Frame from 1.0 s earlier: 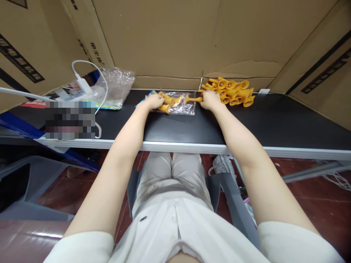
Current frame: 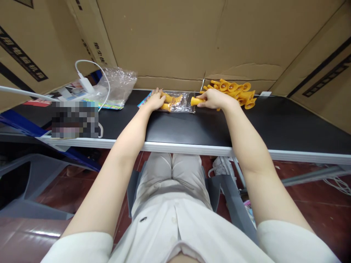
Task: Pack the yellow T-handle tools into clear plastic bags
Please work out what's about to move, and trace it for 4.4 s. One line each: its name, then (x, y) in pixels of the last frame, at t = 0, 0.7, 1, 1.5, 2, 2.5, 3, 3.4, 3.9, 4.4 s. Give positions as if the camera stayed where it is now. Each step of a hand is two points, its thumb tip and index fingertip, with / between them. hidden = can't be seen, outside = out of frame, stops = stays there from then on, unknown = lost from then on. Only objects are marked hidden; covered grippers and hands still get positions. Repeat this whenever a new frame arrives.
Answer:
yellow T-handle tool: (196, 102) (184, 107) (182, 107) (178, 107) (178, 107) hidden hidden hidden hidden hidden
left hand: (164, 96)/(163, 89) (164, 90)/(165, 92) (166, 87)/(167, 93) (166, 86)/(166, 94) (164, 92)/(166, 93) (163, 97)/(167, 95) stops
right hand: (194, 106)/(195, 101) (184, 106)/(184, 106) (186, 106)/(182, 101) (187, 109)/(185, 106) (186, 107)/(185, 106) (195, 100)/(191, 102) (205, 97)/(208, 92) (207, 98)/(210, 92) (203, 90)/(207, 89) unknown

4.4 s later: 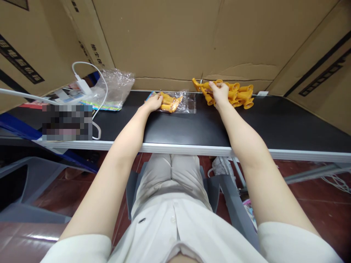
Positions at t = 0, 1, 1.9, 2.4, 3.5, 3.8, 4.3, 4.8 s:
clear plastic bag with colorful header: (172, 102) (172, 102) (174, 103) (176, 104) (177, 104) (174, 104) (167, 103) (164, 104)
yellow T-handle tool: (206, 88) (219, 78) (188, 104) (183, 104) (179, 104) (176, 104) hidden hidden
left hand: (161, 96)/(162, 93) (162, 96)/(161, 93) (165, 94)/(168, 95) (172, 90)/(173, 97) (171, 86)/(172, 94) unknown

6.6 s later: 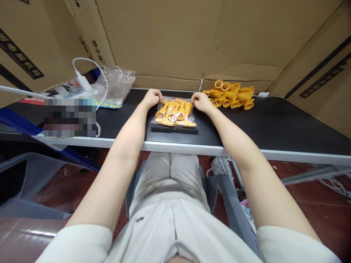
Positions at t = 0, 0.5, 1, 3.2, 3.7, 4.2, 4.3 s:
clear plastic bag with colorful header: (175, 114) (175, 113) (173, 112) hidden (270, 102) stops
left hand: (158, 101)/(161, 100) (157, 99)/(161, 100) (163, 94)/(166, 95) (160, 100)/(160, 97) stops
right hand: (196, 103)/(192, 103) (178, 100)/(183, 99) (178, 107)/(178, 103) unknown

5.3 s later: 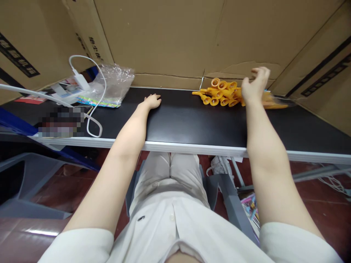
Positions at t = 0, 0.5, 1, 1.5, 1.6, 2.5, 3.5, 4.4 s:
clear plastic bag with colorful header: (110, 86) (110, 86) (110, 86) (111, 85) (110, 85) (172, 95) (164, 96) (160, 96)
yellow T-handle tool: (202, 94) (202, 94) (202, 94) (202, 94) (202, 94) (202, 94) (202, 96) (194, 98)
left hand: (160, 99)/(160, 96) (152, 95)/(150, 89) (138, 92)/(129, 83) (132, 94)/(123, 90) (133, 88)/(124, 89) (159, 106)/(169, 103) (182, 106)/(179, 101) (181, 98)/(179, 96)
right hand: (247, 81)/(251, 72) (194, 106)/(187, 105) (193, 106)/(186, 105) (193, 106)/(187, 105) (193, 106)/(187, 105) (194, 106)/(187, 105) (199, 102)/(202, 94) (197, 101)/(197, 95)

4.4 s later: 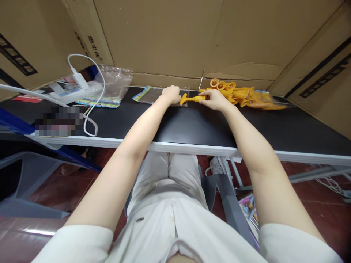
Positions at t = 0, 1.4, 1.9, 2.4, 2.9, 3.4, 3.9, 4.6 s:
clear plastic bag with colorful header: (160, 96) (180, 99) (181, 101) (181, 101) (182, 100) (182, 102) (186, 105) (173, 100)
yellow T-handle tool: (193, 99) (184, 101) (178, 101) (176, 102) (177, 102) (174, 103) (171, 105) (160, 102)
left hand: (180, 98)/(178, 96) (159, 101)/(157, 102) (163, 101)/(167, 101) (162, 101)/(166, 101) (163, 102)/(168, 101) (164, 101)/(166, 99) (168, 97)/(170, 100) (156, 97)/(156, 96)
right hand: (196, 101)/(197, 95) (188, 110)/(188, 100) (183, 109)/(184, 104) (183, 111)/(182, 104) (185, 106)/(184, 103) (181, 112)/(182, 105) (188, 106)/(188, 103) (210, 87)/(215, 79)

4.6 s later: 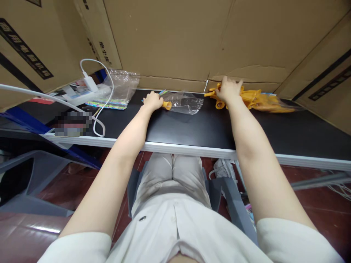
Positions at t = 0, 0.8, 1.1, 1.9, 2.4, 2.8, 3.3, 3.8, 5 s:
clear plastic bag with colorful header: (178, 102) (177, 101) (169, 100) (176, 103) (184, 108) (184, 108) (185, 107) (189, 107) (188, 105)
yellow T-handle tool: (165, 104) (164, 104) (161, 103) (167, 106) (174, 110) stops
yellow T-handle tool: (219, 88) (214, 74) (202, 91) (191, 102) (183, 102) (181, 101) stops
left hand: (161, 99)/(161, 99) (160, 98)/(158, 97) (155, 98)/(153, 96) (163, 101)/(164, 104) (172, 105)/(173, 107) (173, 105)/(175, 103) (173, 103)/(174, 101) (173, 105)/(175, 100) (171, 103)/(172, 102)
right hand: (216, 89)/(221, 82) (221, 82)/(221, 72) (207, 95)/(210, 87) (195, 107)/(195, 101) (190, 108)/(186, 103) unknown

